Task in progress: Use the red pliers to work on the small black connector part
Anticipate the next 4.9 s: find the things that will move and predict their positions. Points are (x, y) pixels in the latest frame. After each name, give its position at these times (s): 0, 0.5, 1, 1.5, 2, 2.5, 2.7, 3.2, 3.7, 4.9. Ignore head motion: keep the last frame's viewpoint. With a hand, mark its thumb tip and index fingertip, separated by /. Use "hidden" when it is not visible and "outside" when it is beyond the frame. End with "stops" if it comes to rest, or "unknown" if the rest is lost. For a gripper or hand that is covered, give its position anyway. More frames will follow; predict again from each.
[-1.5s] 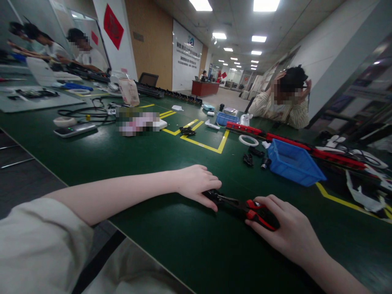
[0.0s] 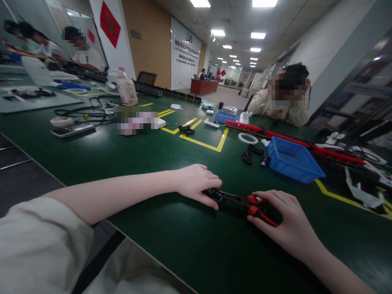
left hand: (216, 211)/(212, 191) (216, 210)/(212, 191) (216, 208)/(212, 191) (217, 208)/(212, 191) (216, 209)/(213, 191) (218, 205)/(216, 192) (216, 208)/(219, 192) (215, 199)/(228, 193) (213, 195)/(228, 192) (216, 211)/(232, 176)

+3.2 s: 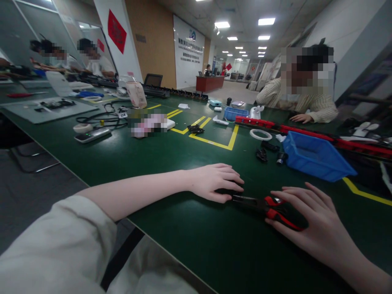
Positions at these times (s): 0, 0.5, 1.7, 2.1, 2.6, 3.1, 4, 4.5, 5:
red and black needle-nose pliers: (271, 207) (270, 206) (273, 203) (273, 202) (267, 207) (267, 208) (268, 209) (268, 213) (270, 217)
small black connector part: (228, 192) (227, 191) (230, 189) (230, 192) (230, 192) (230, 192) (230, 192) (228, 195) (229, 200)
left hand: (230, 200)/(243, 193) (228, 195)/(243, 192) (232, 212)/(246, 175) (234, 213)/(247, 185) (234, 213)/(247, 186) (234, 213)/(247, 187) (234, 213)/(249, 182) (235, 219)/(238, 188) (237, 226)/(241, 197)
right hand: (270, 219)/(272, 194) (272, 214)/(271, 192) (271, 215)/(275, 195) (271, 214)/(274, 193) (267, 219)/(267, 199) (265, 219)/(265, 202) (269, 219)/(267, 196) (269, 223)/(266, 203) (268, 227)/(265, 207)

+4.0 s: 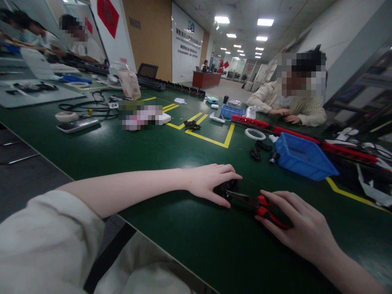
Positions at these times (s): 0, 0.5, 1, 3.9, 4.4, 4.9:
small black connector part: (226, 189) (224, 192) (225, 196) (229, 186) (229, 188) (226, 187)
left hand: (229, 209)/(244, 180) (230, 215)/(234, 185) (232, 222)/(237, 194) (230, 197)/(235, 182) stops
right hand: (262, 215)/(261, 194) (261, 219)/(260, 199) (261, 223)/(259, 203) unknown

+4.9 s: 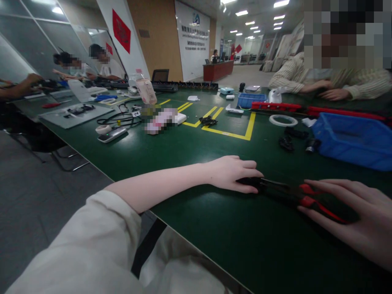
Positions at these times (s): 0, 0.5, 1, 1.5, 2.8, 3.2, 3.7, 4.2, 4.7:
red and black needle-nose pliers: hidden (308, 192) (309, 194) (311, 192) (321, 186) (310, 183) (306, 183) (308, 179) (299, 183)
small black connector part: (253, 183) (251, 184) (256, 185) (255, 185) (252, 183) (255, 183) (251, 176) (251, 176) (245, 173)
left hand: (256, 193)/(263, 178) (253, 193)/(262, 178) (257, 190)/(264, 184) (257, 187)/(260, 187) (258, 196)/(259, 186) (260, 197)/(264, 187) (257, 189)/(260, 179) (258, 191)/(261, 174) (254, 188)/(248, 168)

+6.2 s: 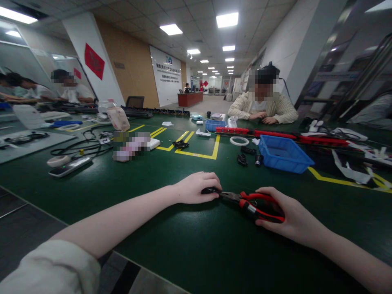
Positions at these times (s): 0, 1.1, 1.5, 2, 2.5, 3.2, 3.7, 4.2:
red and black needle-nose pliers: (244, 201) (244, 200) (250, 205) (252, 208) (253, 209) (255, 210) stops
small black connector part: (210, 191) (210, 188) (214, 195) (215, 199) (218, 205) stops
left hand: (217, 197)/(221, 193) (218, 196)/(215, 194) (222, 201)/(219, 201) (224, 206)/(222, 204) (223, 223)/(229, 203) (223, 216)/(221, 201) (221, 221)/(224, 203) (222, 222)/(222, 204)
right hand: (257, 219)/(255, 194) (254, 217)/(250, 190) (250, 217)/(246, 188) (249, 220)/(249, 205) (250, 219)/(251, 203) (252, 220)/(251, 204) (252, 223)/(252, 204) (251, 224)/(252, 208)

